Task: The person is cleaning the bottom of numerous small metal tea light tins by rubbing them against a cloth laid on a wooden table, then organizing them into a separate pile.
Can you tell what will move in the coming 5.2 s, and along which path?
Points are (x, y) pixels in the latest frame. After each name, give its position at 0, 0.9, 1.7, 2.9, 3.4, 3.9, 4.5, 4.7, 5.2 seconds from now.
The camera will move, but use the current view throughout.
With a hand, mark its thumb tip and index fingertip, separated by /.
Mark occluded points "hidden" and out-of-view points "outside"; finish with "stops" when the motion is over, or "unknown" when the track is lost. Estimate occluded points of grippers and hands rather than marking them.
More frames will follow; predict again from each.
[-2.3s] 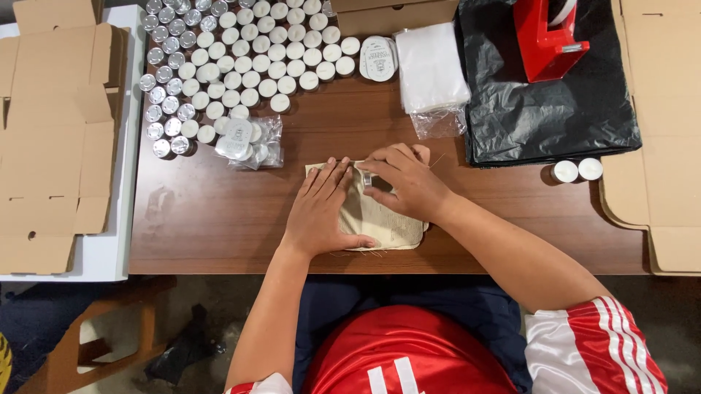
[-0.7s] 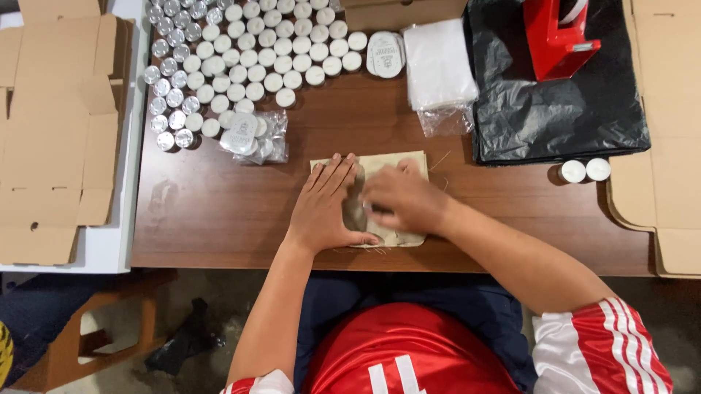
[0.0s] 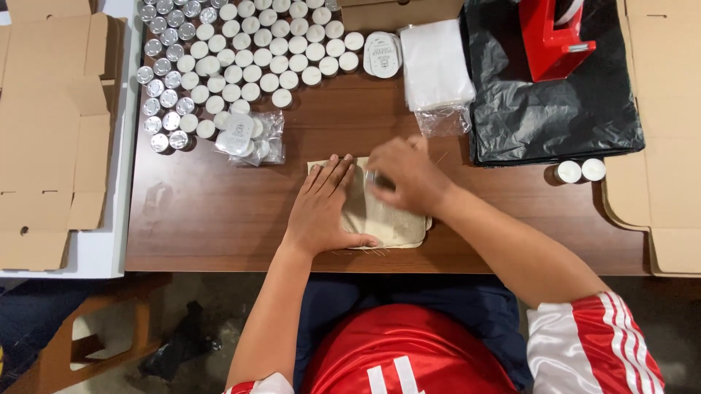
white tea light in metal tin: (372, 178) (369, 176) (367, 178) (366, 187) (366, 186) (367, 195) (368, 191) (366, 180) (369, 181)
right hand: (366, 190)/(369, 174) (365, 180)/(371, 166) (366, 188)/(368, 167) (362, 191)/(365, 178) (363, 194)/(366, 177) (364, 207)/(370, 187) (365, 201)/(373, 184) (366, 183)/(366, 172) (367, 189)/(370, 174)

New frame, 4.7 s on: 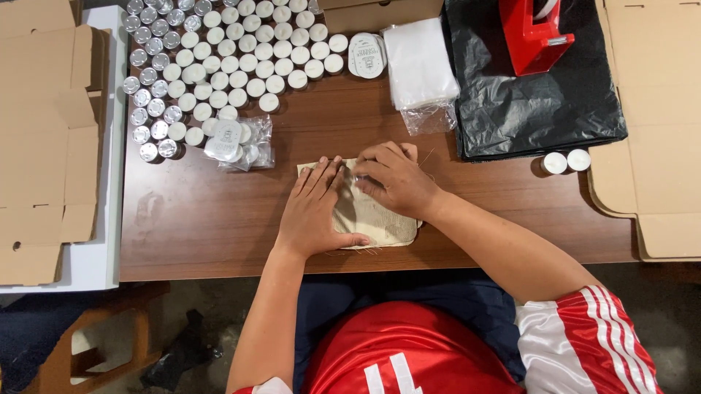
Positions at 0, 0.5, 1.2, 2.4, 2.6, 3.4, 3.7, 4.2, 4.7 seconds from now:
white tea light in metal tin: (356, 181) (359, 181) (358, 168) (365, 178) (359, 201) (384, 177) (361, 193) (363, 194) (405, 216)
right hand: (356, 183)/(356, 173) (358, 190)/(359, 174) (353, 180)/(358, 157) (364, 184)/(364, 173) (357, 212)/(358, 202) (399, 170)/(366, 169) (356, 208)/(353, 185) (357, 208)/(375, 190) (402, 224)/(394, 214)

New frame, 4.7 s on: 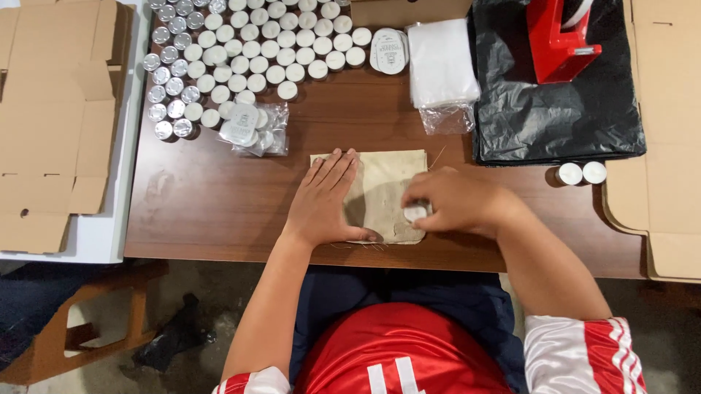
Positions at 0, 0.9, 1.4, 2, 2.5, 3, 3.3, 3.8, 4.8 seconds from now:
white tea light in metal tin: (415, 212) (432, 179) (590, 202) (596, 194) stops
white tea light in metal tin: (287, 90) (287, 90) (287, 90) (287, 90) (287, 90) (294, 93) (294, 95) (371, 194) (363, 207)
left hand: (377, 242)/(357, 161) (377, 242)/(359, 162) (382, 246)/(362, 165) (376, 240)/(359, 161) (303, 109)/(288, 96) (299, 100)/(287, 103) (297, 101)/(287, 108) (376, 221)/(372, 173) (366, 237)/(357, 157)
right hand: (412, 220)/(404, 210) (427, 187)/(425, 166) (584, 213)/(588, 205) (525, 201)/(529, 203) (397, 249)/(403, 219) (401, 252)/(405, 224) (400, 251)/(404, 224) (404, 246)/(410, 207) (360, 220)/(356, 202)

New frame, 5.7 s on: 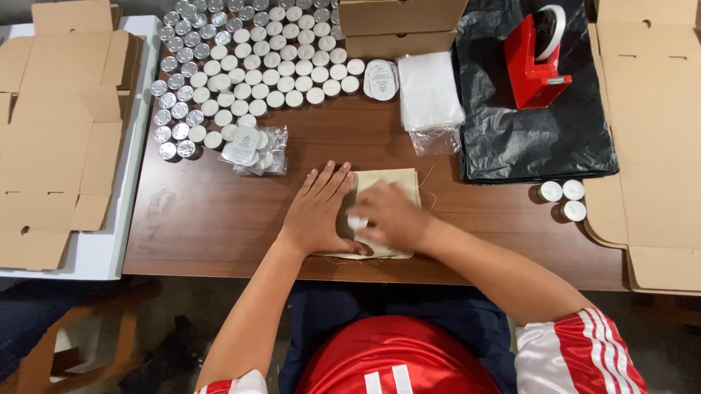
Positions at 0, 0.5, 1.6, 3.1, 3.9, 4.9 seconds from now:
white tea light in metal tin: (357, 220) (355, 229) (357, 220) (356, 228) (374, 184) (380, 181)
right hand: (354, 229)/(348, 217) (351, 241)/(348, 225) (355, 228)/(347, 216) (353, 239)/(346, 223) (370, 193)/(372, 175) (374, 188)/(375, 173)

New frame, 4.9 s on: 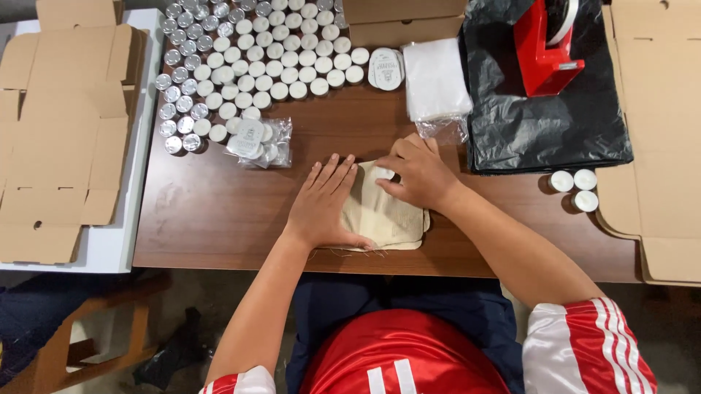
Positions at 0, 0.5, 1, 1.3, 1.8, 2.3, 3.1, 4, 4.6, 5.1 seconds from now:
white tea light in metal tin: (384, 173) (389, 173) (395, 185) (372, 190) (357, 192) (359, 190) (361, 186) (363, 189) (361, 192) (360, 206)
right hand: (379, 180)/(380, 165) (384, 182)/(384, 167) (387, 196)/(387, 181) (370, 205)/(364, 185) (357, 201)/(351, 179) (358, 190)/(356, 179) (356, 192)/(359, 178) (361, 199)/(362, 178) (355, 206)/(359, 181) (357, 213)/(351, 196)

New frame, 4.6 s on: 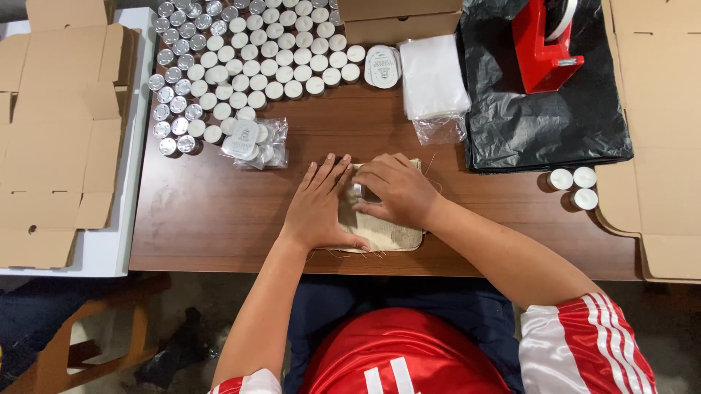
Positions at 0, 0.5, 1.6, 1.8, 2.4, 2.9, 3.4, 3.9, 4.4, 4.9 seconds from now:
white tea light in metal tin: (358, 192) (358, 205) (363, 192) (367, 214) (367, 192) (365, 189) (364, 200) (366, 197) (370, 193) (366, 208)
right hand: (352, 206)/(357, 180) (354, 213)/(348, 196) (360, 205)/(361, 182) (366, 228)/(364, 206) (363, 207)/(363, 183) (359, 192)/(364, 182) (360, 211)/(364, 194) (362, 211)/(366, 189) (362, 211)/(362, 181) (360, 221)/(358, 207)

